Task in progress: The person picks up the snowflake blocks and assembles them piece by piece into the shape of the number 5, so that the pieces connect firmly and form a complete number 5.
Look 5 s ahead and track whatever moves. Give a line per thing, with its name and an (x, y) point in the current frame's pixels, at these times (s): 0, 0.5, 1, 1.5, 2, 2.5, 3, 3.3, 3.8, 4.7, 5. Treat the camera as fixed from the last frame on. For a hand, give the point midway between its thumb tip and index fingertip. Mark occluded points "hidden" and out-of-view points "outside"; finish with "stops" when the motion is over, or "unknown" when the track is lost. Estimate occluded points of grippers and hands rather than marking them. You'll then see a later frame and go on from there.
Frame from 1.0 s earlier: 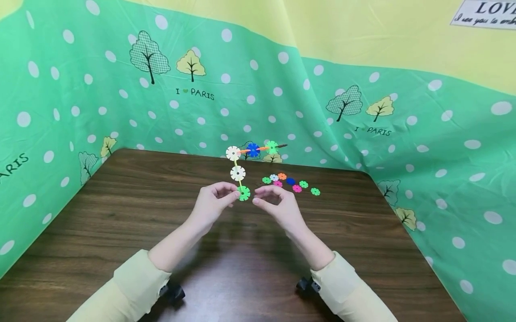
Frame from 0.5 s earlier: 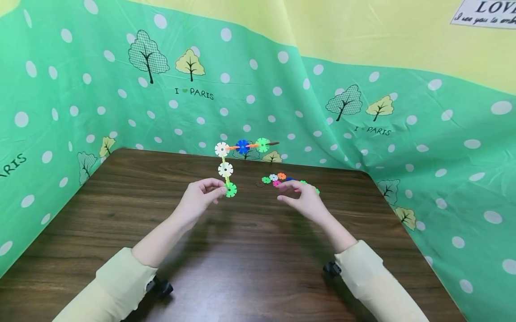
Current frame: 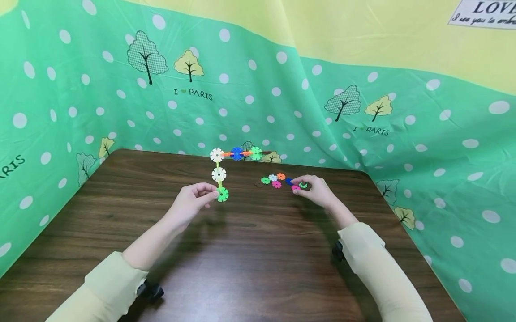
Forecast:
multicolored snowflake block assembly: (218, 174) (218, 174) (219, 173) (219, 172) (219, 170) (221, 166) (223, 162) (225, 160) (230, 161) (233, 163) (235, 165)
pink snowflake block: (295, 188) (296, 189) (297, 193) (298, 195) (300, 193) (298, 186) (280, 184) (267, 188) (251, 189) (248, 185) (248, 185)
left hand: (226, 194) (224, 194) (225, 192) (226, 192) (226, 189) (227, 186) (230, 181) (232, 180) (238, 180) (239, 183) (240, 185)
right hand: (301, 187) (306, 188) (305, 192) (307, 195) (310, 193) (308, 186) (291, 185) (277, 191) (261, 192) (259, 186) (258, 186)

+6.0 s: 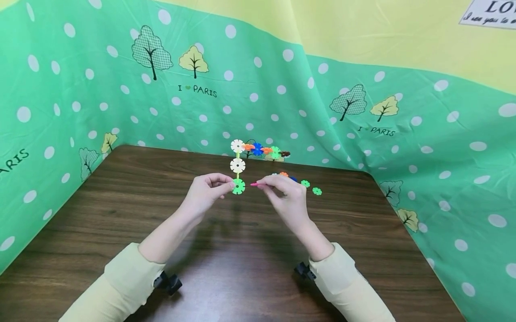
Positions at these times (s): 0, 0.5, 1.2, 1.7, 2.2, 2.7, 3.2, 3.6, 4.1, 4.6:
multicolored snowflake block assembly: (237, 165) (239, 166) (238, 166) (240, 174) (243, 184) stops
pink snowflake block: (256, 184) (251, 188) (251, 189) (250, 196) (252, 206) (253, 206) (252, 199) (253, 196) (253, 197) (253, 201)
left hand: (242, 185) (243, 186) (243, 186) (245, 194) (247, 203) (248, 202) (246, 195) stops
right hand: (264, 186) (260, 189) (260, 190) (258, 196) (260, 205) (261, 205) (264, 201) (266, 198) (264, 199) (263, 202)

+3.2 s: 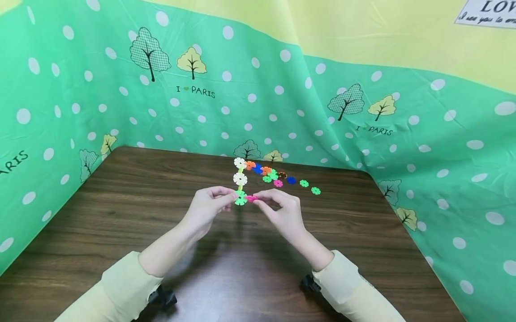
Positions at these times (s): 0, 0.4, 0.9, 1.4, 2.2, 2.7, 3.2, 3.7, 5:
multicolored snowflake block assembly: (239, 179) (240, 178) (243, 178) (241, 180) (241, 177) (243, 176) (234, 174) (219, 167) (228, 175)
pink snowflake block: (251, 199) (251, 196) (251, 196) (251, 201) (252, 197) (252, 195) (246, 193) (233, 187) (235, 194)
left hand: (245, 195) (245, 194) (245, 194) (243, 197) (245, 195) (247, 194) (240, 193) (227, 188) (228, 192)
right hand: (262, 200) (264, 198) (262, 199) (261, 202) (258, 200) (257, 198) (273, 200) (299, 198) (325, 193)

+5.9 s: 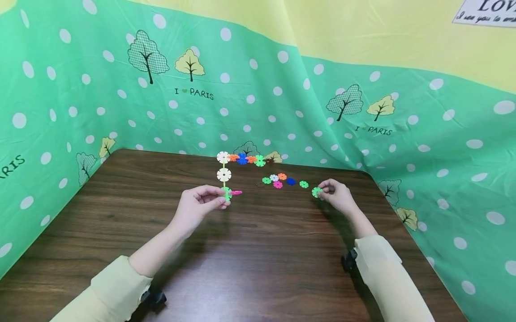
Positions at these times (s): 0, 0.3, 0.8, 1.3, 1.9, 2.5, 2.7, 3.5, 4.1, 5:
multicolored snowflake block assembly: (223, 174) (222, 172) (221, 170) (229, 168) (232, 171) (234, 170) (233, 169) (235, 174) (235, 173) (242, 169)
pink snowflake block: (236, 192) (235, 189) (236, 186) (242, 188) (244, 191) (244, 191) (245, 191) (244, 194) (240, 196) (246, 190)
green snowflake block: (317, 191) (309, 188) (294, 186) (269, 187) (256, 191) (257, 191) (257, 191) (254, 194) (250, 196) (255, 192)
left hand: (232, 197) (234, 194) (235, 191) (240, 191) (244, 193) (244, 193) (244, 193) (244, 195) (248, 196) (242, 193)
right hand: (327, 191) (321, 187) (303, 185) (279, 187) (266, 189) (267, 188) (267, 189) (265, 191) (261, 194) (265, 189)

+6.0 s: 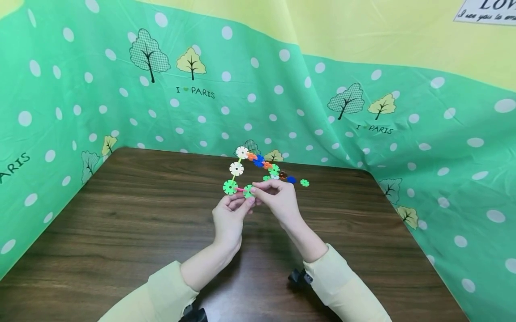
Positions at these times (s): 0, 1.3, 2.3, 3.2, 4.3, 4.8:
multicolored snowflake block assembly: (236, 168) (236, 164) (241, 172) (241, 172) (238, 154) (244, 148)
pink snowflake block: (239, 190) (226, 179) (229, 184) (229, 183) (226, 168) (232, 162)
green snowflake block: (249, 191) (232, 186) (231, 193) (232, 192) (231, 176) (237, 170)
green snowflake block: (305, 182) hidden (305, 182) (307, 185) (293, 174) (271, 178)
left hand: (258, 195) (237, 188) (236, 193) (236, 193) (236, 177) (242, 172)
right hand: (259, 188) (303, 183) (316, 183) (317, 186) (303, 174) (283, 179)

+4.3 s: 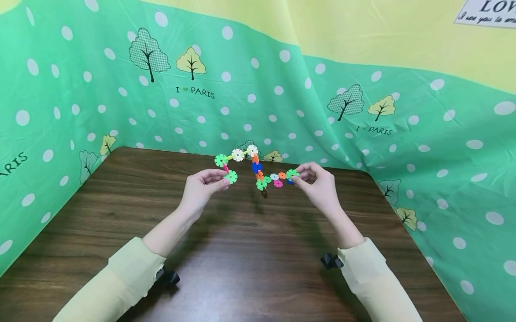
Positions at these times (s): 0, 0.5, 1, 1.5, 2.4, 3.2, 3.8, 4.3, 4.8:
multicolored snowflake block assembly: (238, 155) (244, 149) (248, 149) (247, 149) (247, 150) (248, 149) (244, 153) (240, 153) (224, 142)
pink snowflake block: (226, 168) (232, 163) (236, 163) (236, 164) (237, 168) (237, 169) (237, 173) (235, 175) (225, 167)
green snowflake block: (231, 177) (237, 171) (242, 172) (242, 174) (244, 177) (243, 177) (245, 179) (244, 181) (236, 169)
green snowflake block: (293, 174) (271, 179) (252, 182) (250, 183) (251, 186) stops
left hand: (236, 177) (241, 173) (247, 173) (246, 174) (248, 178) (248, 177) (249, 181) (249, 183) (241, 171)
right hand: (303, 175) (283, 180) (262, 185) (258, 185) (258, 187) (258, 190) (259, 190) (259, 191) (262, 196)

